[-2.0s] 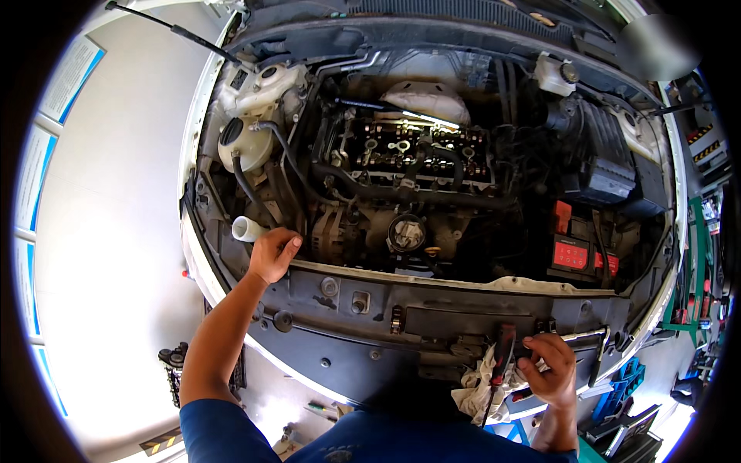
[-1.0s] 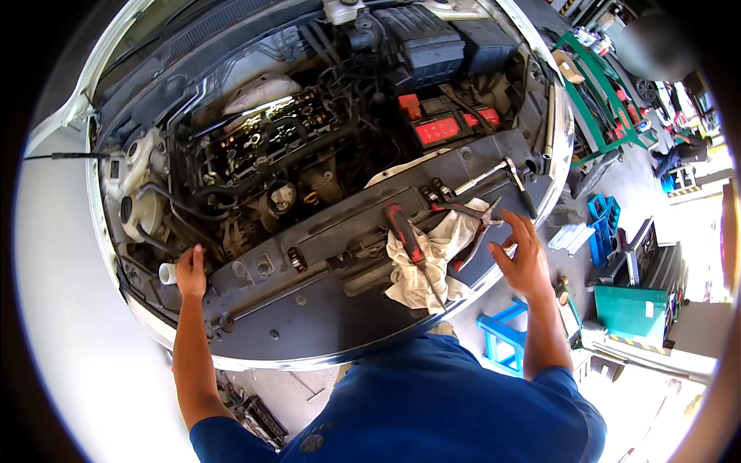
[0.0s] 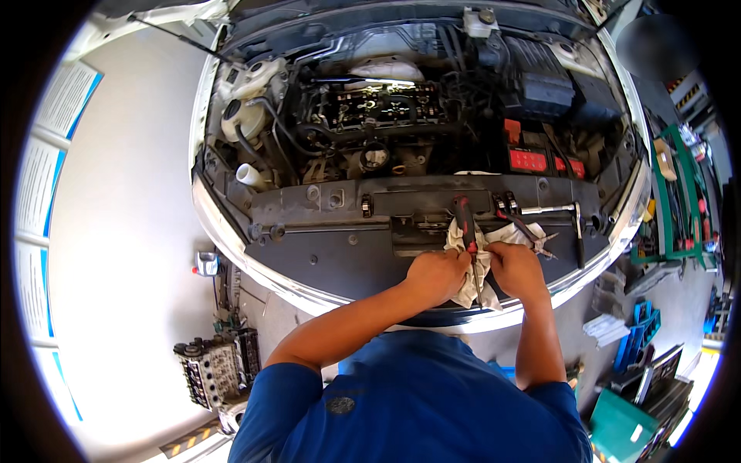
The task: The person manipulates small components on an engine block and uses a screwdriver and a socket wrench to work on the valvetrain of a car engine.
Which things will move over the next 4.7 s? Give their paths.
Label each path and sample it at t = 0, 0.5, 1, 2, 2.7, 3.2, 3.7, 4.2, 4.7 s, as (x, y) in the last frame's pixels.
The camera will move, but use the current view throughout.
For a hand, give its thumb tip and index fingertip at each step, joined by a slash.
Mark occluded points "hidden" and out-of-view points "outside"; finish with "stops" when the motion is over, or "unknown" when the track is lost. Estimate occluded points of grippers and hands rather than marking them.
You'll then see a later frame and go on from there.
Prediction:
red and black screwdriver: (468, 231) (472, 222) (562, 225) (375, 45) (362, 82) stops
left hand: (462, 275)/(458, 265) (453, 287)/(462, 272) (295, 254)/(297, 244) (347, 108)/(350, 109) (364, 121)/(365, 120) stops
right hand: (491, 255)/(492, 250) (466, 222)/(478, 206) (582, 211)/(580, 186) (386, 11)/(385, 20) (361, 51)/(363, 62) stops

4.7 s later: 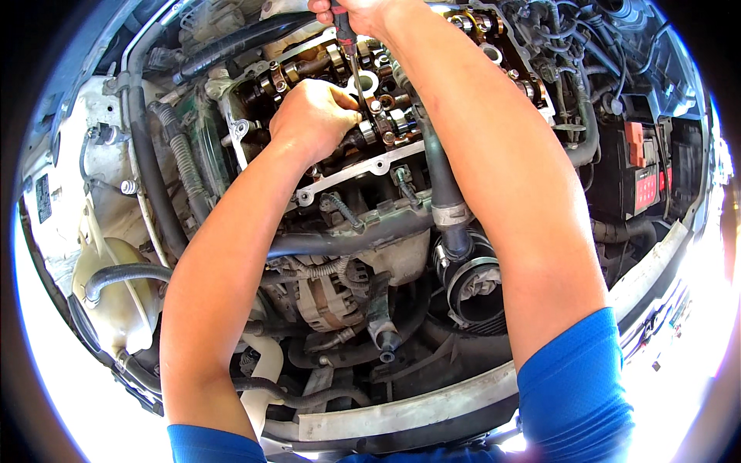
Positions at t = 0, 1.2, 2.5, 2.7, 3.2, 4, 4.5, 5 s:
red and black screwdriver: (345, 35) (343, 32) (345, 30) (369, 37) (370, 49) (334, 72) (338, 70) (353, 70)
right hand: outside outside outside outside outside (264, 35)/(287, 40) (286, 30)/(301, 42) (301, 31)/(307, 35)

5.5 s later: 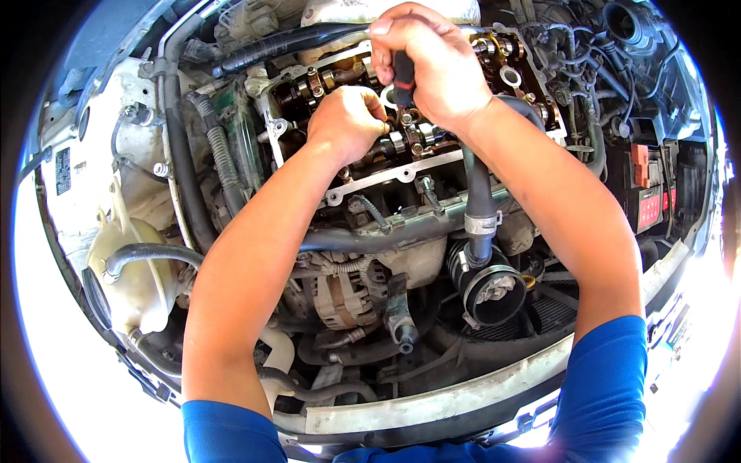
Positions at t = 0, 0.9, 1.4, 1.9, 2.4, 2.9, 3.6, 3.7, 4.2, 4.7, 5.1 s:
red and black screwdriver: (403, 79) (362, 71) (357, 76) (336, 76) (351, 84) (378, 88) (428, 27) (446, 14) hidden hidden hidden
left hand: (380, 128)/(377, 122) (378, 113)/(374, 106) (383, 111)/(374, 99) (388, 114)/(371, 81) (372, 121)/(364, 109) (363, 130)/(373, 128) (364, 124)/(368, 117) (361, 119)/(365, 111) (343, 100)/(361, 83) unknown
right hand: (381, 19)/(380, 31) (319, 73)/(323, 69) (316, 84)/(320, 80) (295, 88)/(307, 84) (307, 65)/(313, 68) (340, 40)/(337, 49) outside outside unknown

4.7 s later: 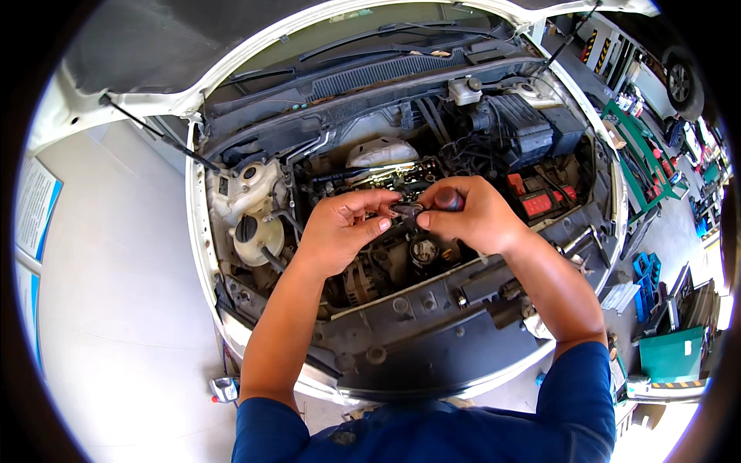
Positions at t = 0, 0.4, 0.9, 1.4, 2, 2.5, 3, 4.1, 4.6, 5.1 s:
red and black screwdriver: (448, 203) (493, 335) (455, 375) (364, 447) (359, 456) (379, 444) (442, 422) (455, 432) (423, 427) (419, 423)
metal roller rocker arm: (405, 210) (441, 309) (401, 380) (320, 434) (329, 440) (334, 434) (371, 421) (429, 421) (389, 409) (385, 407)
left hand: (390, 226)/(393, 197) (421, 319)/(421, 288) (389, 390)/(383, 374) (310, 435)/(315, 413) (323, 428)/(330, 419) (335, 423)/(338, 415) (368, 404)/(376, 400) (370, 388)/(376, 385) (367, 394)/(381, 384) (369, 397)/(380, 389)
right hand: (421, 223)/(427, 212) (466, 313)/(446, 297) (417, 383)/(410, 364) (344, 436)/(329, 432) (346, 446)/(333, 440) (350, 439)/(342, 437) (382, 434)/(383, 433) (439, 424)/(445, 416) (406, 416)/(405, 410) (405, 411)/(399, 406)

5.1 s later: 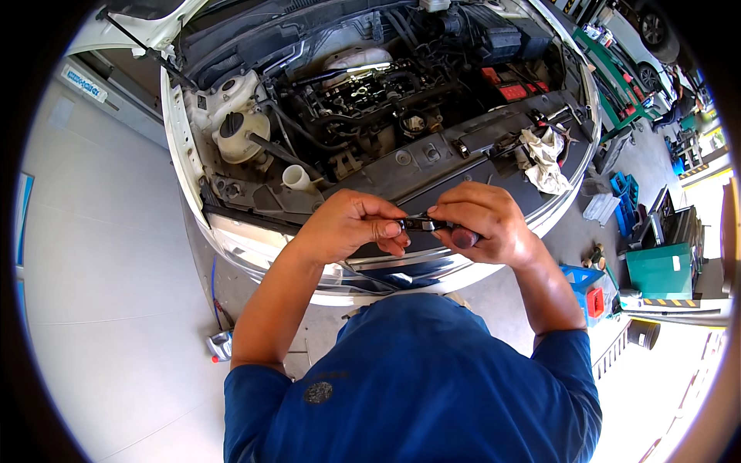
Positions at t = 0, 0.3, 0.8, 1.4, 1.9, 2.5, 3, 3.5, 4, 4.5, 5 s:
red and black screwdriver: (464, 236) (465, 236) (460, 213) (466, 156) (460, 159) (519, 231) (552, 213) (592, 145) (583, 99) (592, 97) (592, 97)
metal roller rocker arm: (420, 223) (421, 221) (425, 204) (458, 152) stops
left hand: (396, 225)/(405, 221) (398, 222)/(406, 218) (395, 194)/(404, 189) (331, 197)/(349, 197) (332, 196)/(347, 197) (324, 220)/(336, 217) (371, 229)/(377, 224) (409, 227)/(407, 221) (445, 227)/(435, 224) (461, 209)/(450, 206) (542, 173)/(542, 164)
right hand: (442, 230)/(439, 212) (443, 228)/(439, 211) (440, 216)/(441, 195) (459, 160)/(465, 159) (449, 166)/(468, 167) (502, 234)/(513, 232) (534, 205)/(543, 200) (577, 124)/(583, 115) (562, 85)/(564, 82) (558, 115)/(555, 111) (580, 133)/(576, 124)

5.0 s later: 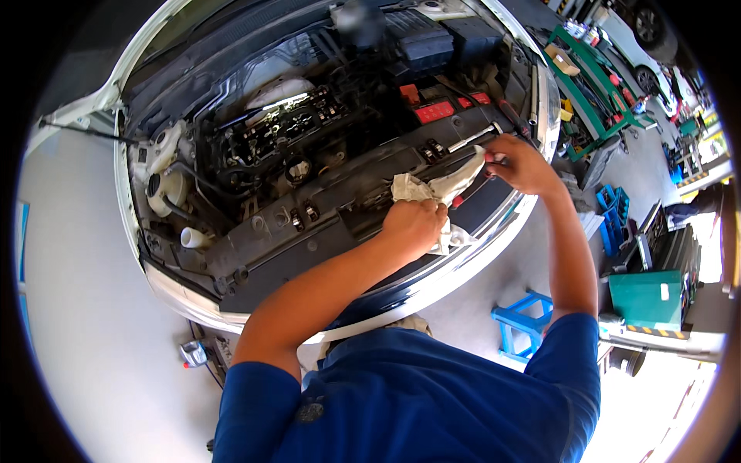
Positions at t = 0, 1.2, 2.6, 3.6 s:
red and black needle-nose pliers: (482, 171) (213, 145) (263, 112) (262, 112)
crumpled white rag: (431, 203) (245, 218) hidden hidden
left hand: (432, 226)/(436, 212) (209, 117)/(226, 117) (277, 128)/(278, 128) (277, 130)/(276, 130)
right hand: (494, 168)/(490, 155) (182, 119)/(197, 128) (259, 120)/(264, 105) (259, 120)/(266, 106)

